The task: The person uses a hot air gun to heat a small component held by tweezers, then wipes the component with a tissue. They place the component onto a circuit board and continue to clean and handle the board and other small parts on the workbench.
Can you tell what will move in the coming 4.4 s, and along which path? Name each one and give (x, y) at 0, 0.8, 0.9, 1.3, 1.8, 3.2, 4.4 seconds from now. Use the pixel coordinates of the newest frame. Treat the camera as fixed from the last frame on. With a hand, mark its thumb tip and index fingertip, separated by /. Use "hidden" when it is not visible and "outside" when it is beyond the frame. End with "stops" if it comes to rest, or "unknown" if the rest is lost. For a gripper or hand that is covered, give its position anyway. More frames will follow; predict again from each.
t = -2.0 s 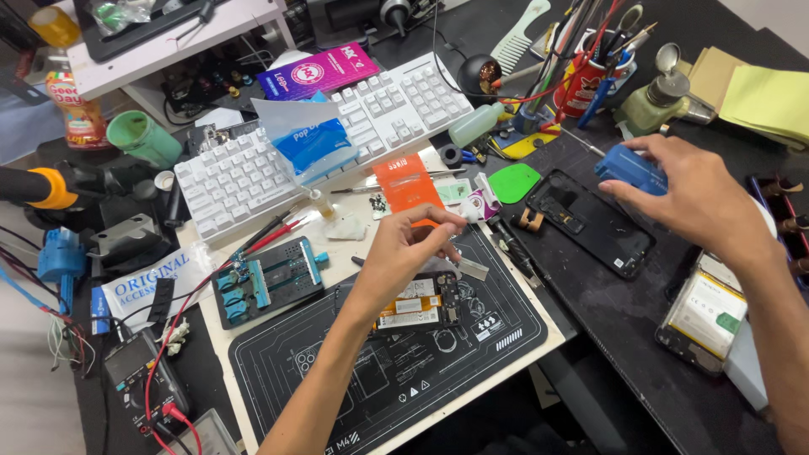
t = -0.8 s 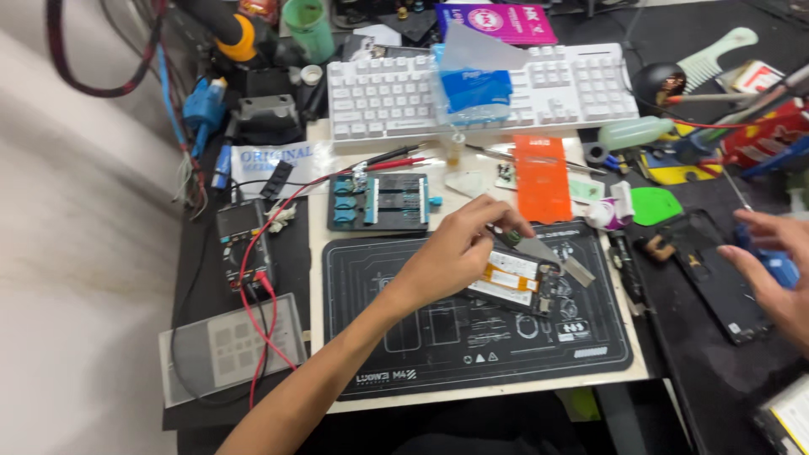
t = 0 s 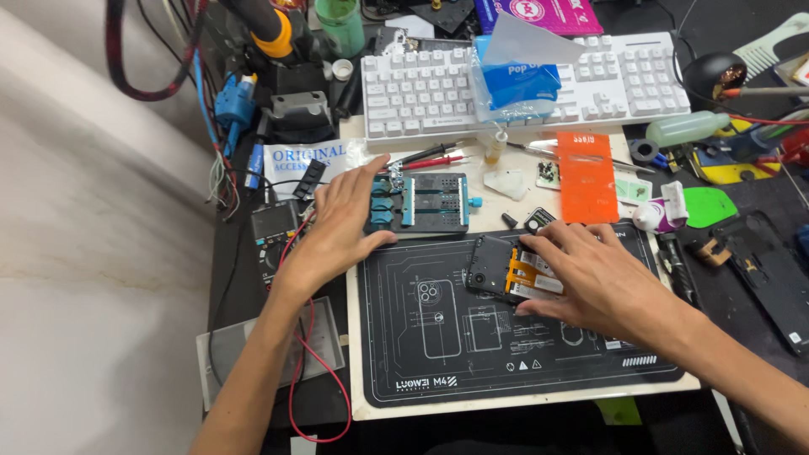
opened phone with exposed battery: (518, 272) (564, 216) (574, 209) (582, 215) (580, 222) (578, 215) (578, 215)
black and teal circuit board holder: (417, 203) (414, 210) (426, 215) (472, 267) stops
black and orange hot air gun: (257, 18) (257, 18) (257, 18) (257, 18) (257, 18) (331, 139) (330, 154)
curved metal tweezers: (619, 162) (619, 162) (619, 162) (619, 162) (619, 162) (612, 155) (526, 220)
left hand: (397, 243)/(384, 156) (394, 248)/(374, 194) (406, 255)/(384, 207) (443, 304)/(419, 265) (333, 149)/(326, 163) (369, 172)/(324, 103) (329, 183)/(329, 120)
right hand: (522, 315)/(522, 234) (558, 256)/(587, 189) (564, 248)/(603, 189) (570, 248)/(605, 186) (558, 230)/(561, 200) (619, 162)/(618, 150) (537, 229)/(526, 237)

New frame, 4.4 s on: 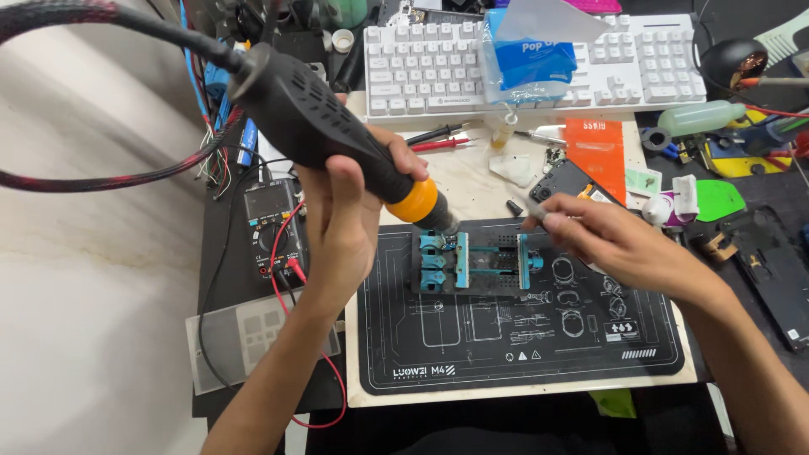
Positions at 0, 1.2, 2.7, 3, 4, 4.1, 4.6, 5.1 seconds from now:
black and orange hot air gun: (339, 135) (343, 137) (332, 132) (331, 132) (334, 130) (329, 130) (346, 123) (352, 121)
curved metal tweezers: (536, 215) (490, 241) (494, 242) (492, 242) (494, 246) (495, 243) (505, 232) (508, 231)
left hand: (338, 167)/(339, 99) (339, 160)/(346, 104) (321, 154)/(338, 110) (320, 152)/(336, 109) (326, 153)/(344, 115) (324, 155)/(340, 113) (350, 140)/(351, 95) (368, 141)/(362, 97)
right hand: (548, 225)/(535, 232) (502, 247)/(501, 245) (504, 249)/(503, 248) (500, 248)/(503, 248) (501, 252)/(499, 252) (504, 251)/(505, 250) (520, 240)/(509, 238) (522, 237)/(514, 240)

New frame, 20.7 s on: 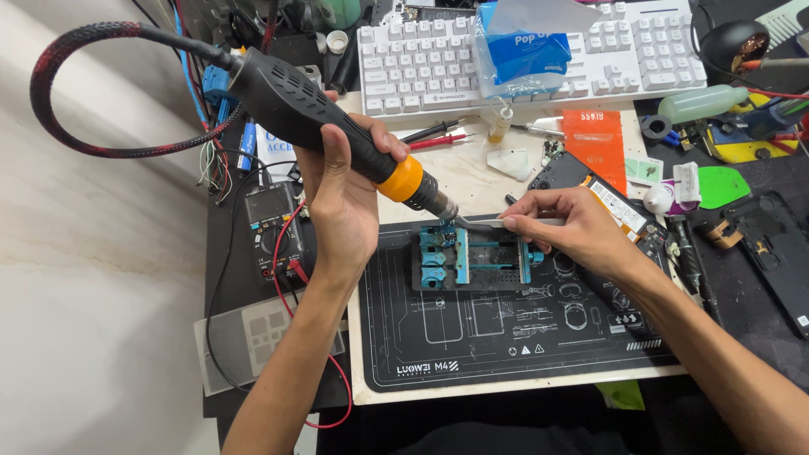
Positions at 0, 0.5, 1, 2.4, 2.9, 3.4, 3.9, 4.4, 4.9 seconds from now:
black and orange hot air gun: (326, 124) (326, 123) (326, 124) (328, 125) (326, 124) (172, 99) outside (264, 4) outside
curved metal tweezers: (498, 224) (498, 223) (497, 224) (498, 225) (497, 223) (468, 215) (493, 196) (546, 184) (574, 229)
left hand: (324, 135)/(335, 90) (323, 133)/(333, 95) (324, 135)/(332, 92) (325, 134)/(335, 91) (324, 134)/(332, 91) (201, 101)/(175, 58) outside outside/(250, 7) (342, 102)/(279, 39)
right hand: (509, 225)/(505, 229) (509, 226)/(504, 230) (508, 227)/(504, 231) (510, 226)/(505, 229) (509, 226)/(505, 228) (478, 221)/(466, 213) (501, 200)/(493, 196) (558, 181)/(536, 183) (584, 236)/(578, 219)

